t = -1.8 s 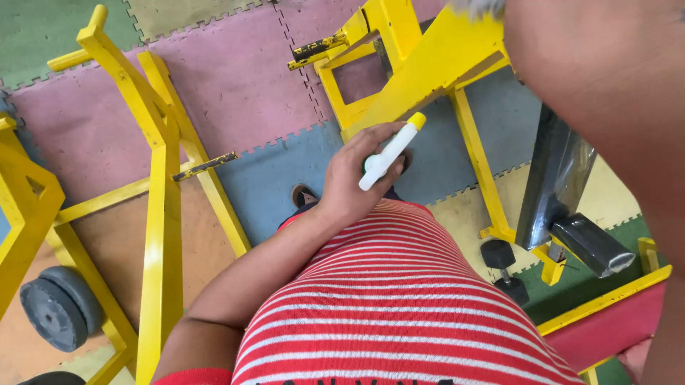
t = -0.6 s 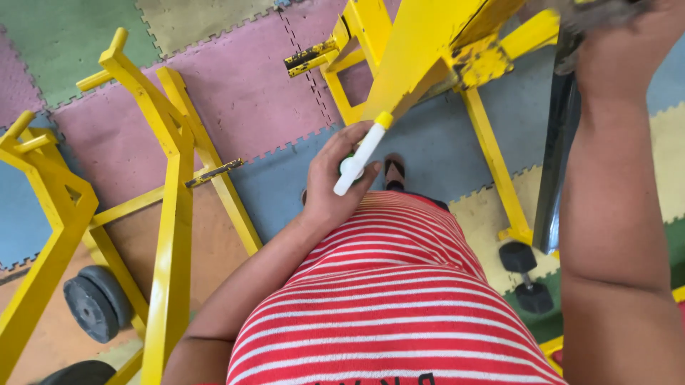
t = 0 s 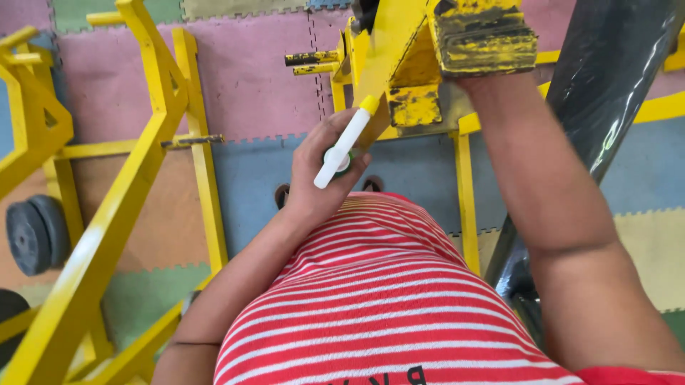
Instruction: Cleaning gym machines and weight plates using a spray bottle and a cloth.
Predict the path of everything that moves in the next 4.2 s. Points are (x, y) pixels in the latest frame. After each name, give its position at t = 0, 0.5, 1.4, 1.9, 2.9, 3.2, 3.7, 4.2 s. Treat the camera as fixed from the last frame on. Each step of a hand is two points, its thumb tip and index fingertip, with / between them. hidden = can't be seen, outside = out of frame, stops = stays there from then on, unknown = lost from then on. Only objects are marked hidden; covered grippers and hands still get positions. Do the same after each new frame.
green spray bottle with white and yellow nozzle: (339, 156) (321, 173) (231, 176) (233, 116) outside outside (314, 22) (295, 10)
grey and black cleaning cloth: hidden hidden (378, 113) (428, 147) (384, 68) (381, 32) (397, 84) (340, 151)
left hand: (364, 159)/(359, 119) (348, 175)/(335, 133) (250, 185)/(252, 148) (247, 132)/(264, 85) outside outside (307, 35)/(344, 28) (289, 25)/(326, 18)
right hand: (492, 2)/outside (543, 2)/outside (373, 111)/(398, 102) (475, 133)/(470, 107) (385, 64)/(381, 58) (379, 36)/(384, 27) (398, 104)/(401, 92) (358, 153)/(369, 152)

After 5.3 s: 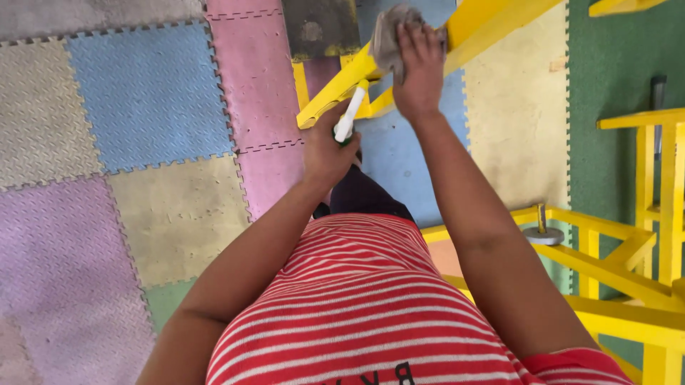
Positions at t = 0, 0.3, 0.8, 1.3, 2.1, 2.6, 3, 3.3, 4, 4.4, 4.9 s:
green spray bottle with white and yellow nozzle: (345, 128) (333, 103) (340, 34) outside outside outside outside outside (307, 5) outside outside
grey and black cleaning cloth: (398, 38) (377, 48) (383, 46) (398, 37) (362, 82) outside (344, 74) (324, 92) (385, 85) outside outside
left hand: (358, 136)/(346, 102) (350, 106)/(335, 70) (355, 38)/outside outside outside outside outside outside (307, 27)/(345, 2) outside outside
right hand: (400, 66)/(396, 29) (382, 72)/(369, 41) (358, 81)/(354, 66) (380, 65)/(372, 31) (330, 66)/(345, 44) (357, 25)/outside (325, 78)/(337, 55) (310, 104)/(319, 84) (387, 76)/(382, 66) (386, 17)/outside (390, 24)/outside

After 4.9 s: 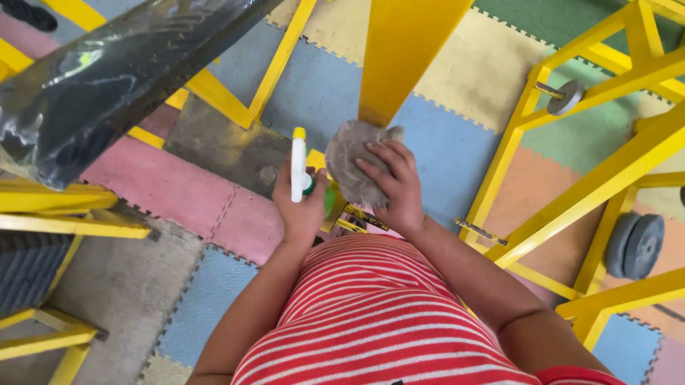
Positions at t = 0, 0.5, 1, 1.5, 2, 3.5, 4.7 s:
green spray bottle with white and yellow nozzle: (304, 182) (316, 165) (292, 144) (275, 140) (248, 100) outside (316, 55)
grey and black cleaning cloth: (359, 160) (371, 126) (400, 70) (377, 123) (385, 1) hidden (398, 137)
left hand: (323, 172)/(299, 149) (334, 162)/(318, 128) (318, 143)/(316, 98) (298, 151)/(307, 115) (283, 117)/(287, 71) (348, 15)/outside (356, 66)/outside
right hand: (365, 189)/(360, 158) (366, 153)/(357, 133) (373, 115)/(365, 83) (359, 140)/(362, 122) (369, 48)/outside outside (414, 134)/(388, 125)

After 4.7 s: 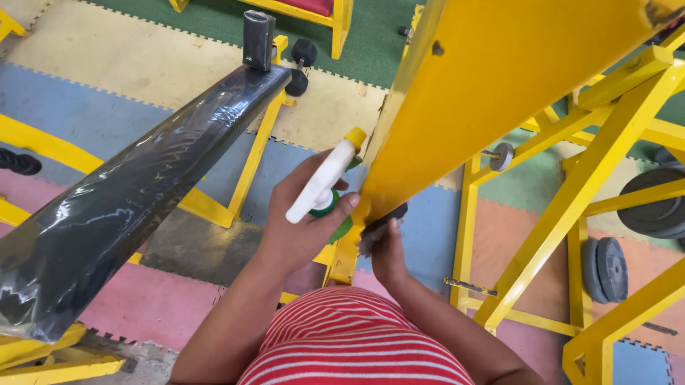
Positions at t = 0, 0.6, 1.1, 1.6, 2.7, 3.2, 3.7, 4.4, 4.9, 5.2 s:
green spray bottle with white and yellow nozzle: (323, 196) (310, 213) (300, 224) (250, 226) (248, 217) (268, 205) (297, 196) (322, 199) (318, 206) (310, 200)
grey and black cleaning cloth: (382, 225) (493, 170) (387, 223) hidden (348, 202) (318, 111) (362, 174) (385, 207) (350, 80) (357, 86)
left hand: (356, 199)/(344, 153) (340, 224)/(335, 178) (326, 234)/(327, 194) (274, 237)/(278, 198) (274, 226)/(270, 188) (297, 212)/(292, 173) (326, 201)/(319, 158) (348, 204)/(337, 164) (344, 205)/(329, 165) (338, 200)/(321, 163)
right hand: (396, 221)/(371, 215) (433, 188)/(451, 161) (386, 228)/(376, 219) unknown

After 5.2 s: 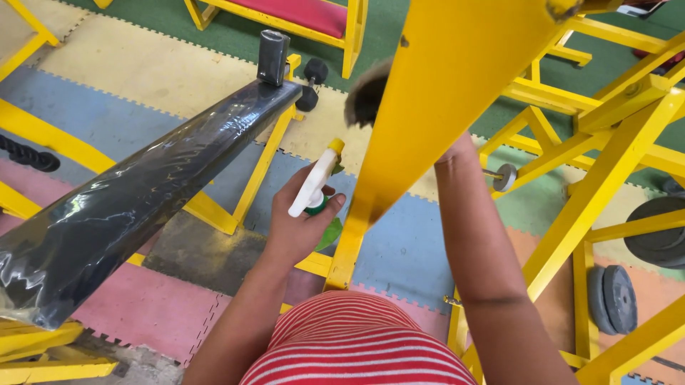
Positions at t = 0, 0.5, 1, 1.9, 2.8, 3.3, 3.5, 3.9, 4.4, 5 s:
green spray bottle with white and yellow nozzle: (317, 199) (319, 198) (312, 204) (301, 233) (248, 247) (297, 249) (304, 244) (313, 229) (312, 220) (305, 226)
grey and black cleaning cloth: (367, 96) (359, 138) (361, 166) (352, 249) (329, 253) (364, 263) (366, 258) (370, 250) (335, 260) (335, 239)
left hand: (343, 201)/(329, 165) (344, 199)/(334, 163) (335, 211)/(330, 175) (318, 243)/(322, 211) (264, 255)/(270, 223) (312, 259)/(316, 227) (319, 251)/(321, 219) (330, 233)/(325, 203) (329, 223)/(321, 193) (320, 230)/(311, 199)
right hand: (412, 90)/(397, 75) (416, 132)/(412, 124) (384, 184)/(388, 167) (336, 270)/(355, 251) (317, 278)/(323, 256) (372, 255)/(362, 252) (376, 242)/(358, 236) (367, 246)/(367, 243) (336, 287)/(328, 261) (322, 280)/(317, 254)

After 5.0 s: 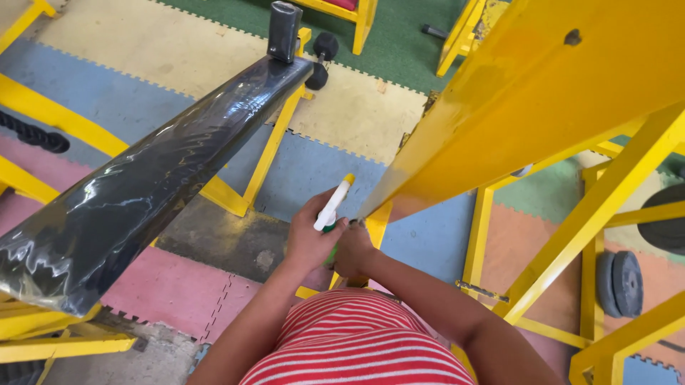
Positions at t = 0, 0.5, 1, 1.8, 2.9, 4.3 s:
green spray bottle with white and yellow nozzle: (330, 217) (331, 236) (323, 259) (292, 273) (335, 262) (230, 310)
grey and black cleaning cloth: (354, 227) (382, 244) (364, 241) (365, 268) (372, 243) (263, 280)
left hand: (346, 221)/(337, 189) (340, 244)/(345, 214) (327, 272)/(338, 245) (294, 286)/(309, 263) (348, 272)/(345, 242) (246, 314)/(223, 275)
right hand: (342, 268)/(335, 241) (381, 266)/(382, 247) (358, 267)/(375, 242) (356, 286)/(351, 269) (363, 262)/(385, 236) (262, 274)/(257, 261)

